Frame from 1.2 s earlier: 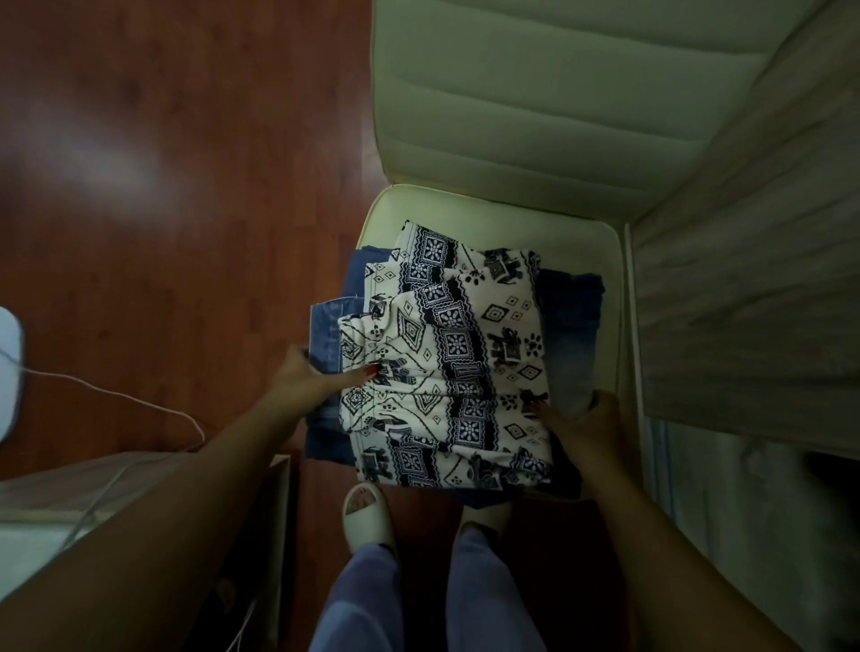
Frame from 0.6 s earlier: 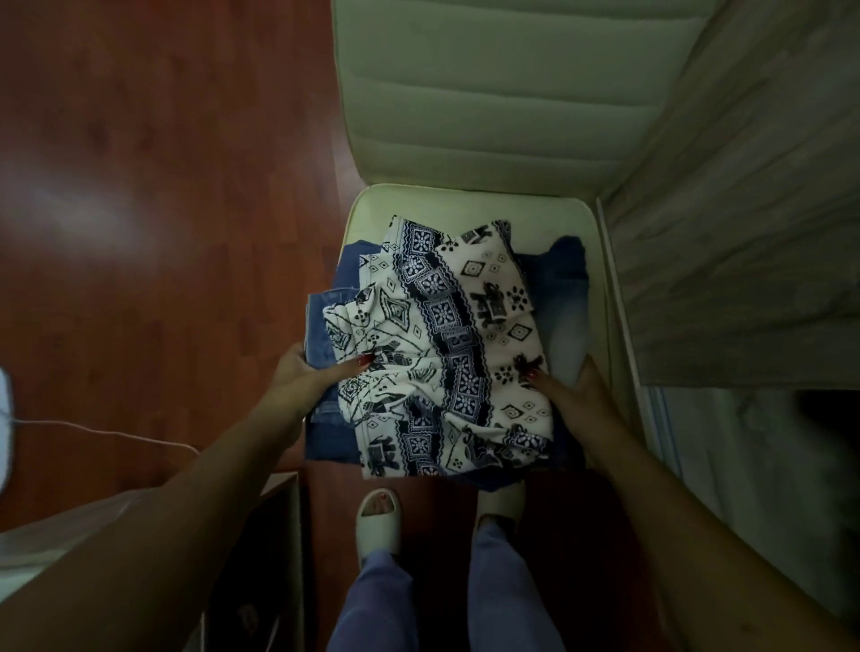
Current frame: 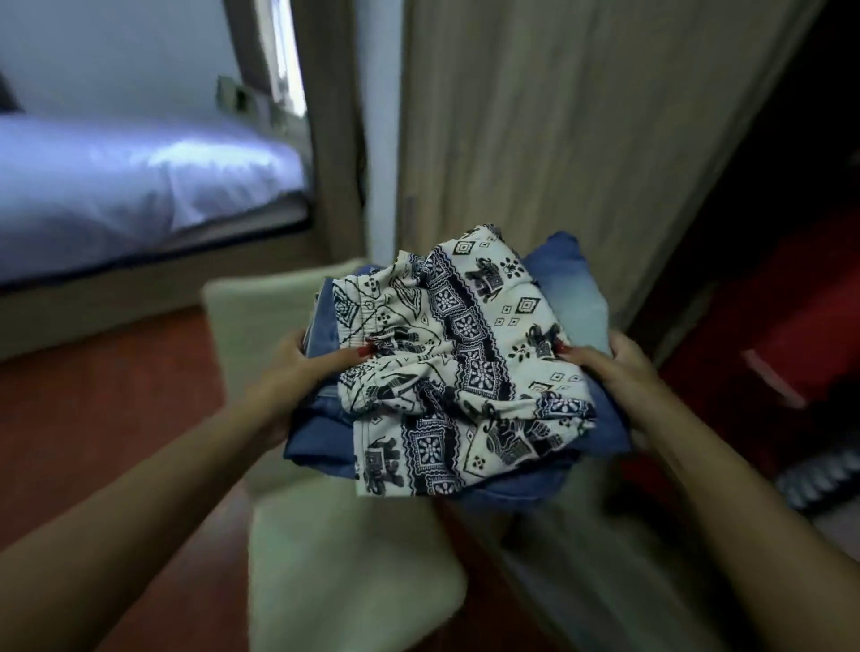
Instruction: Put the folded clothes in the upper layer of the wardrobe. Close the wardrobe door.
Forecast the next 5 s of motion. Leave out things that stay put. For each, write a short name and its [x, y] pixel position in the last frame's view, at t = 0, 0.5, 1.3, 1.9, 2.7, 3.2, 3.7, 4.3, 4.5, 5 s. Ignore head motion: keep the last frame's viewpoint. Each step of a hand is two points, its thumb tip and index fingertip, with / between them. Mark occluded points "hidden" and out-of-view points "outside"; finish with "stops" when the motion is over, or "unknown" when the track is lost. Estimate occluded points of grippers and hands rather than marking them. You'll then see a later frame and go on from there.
stack of folded clothes (patterned shorts and jeans): [457, 366] outside outside hidden hidden hidden hidden hidden hidden hidden
wooden sliding wardrobe door: [564, 141] [564, 141] [564, 141] [564, 141] [564, 141] [564, 141] [553, 167] [759, 213] outside outside
left hand: [379, 345]/[362, 325] outside outside unknown

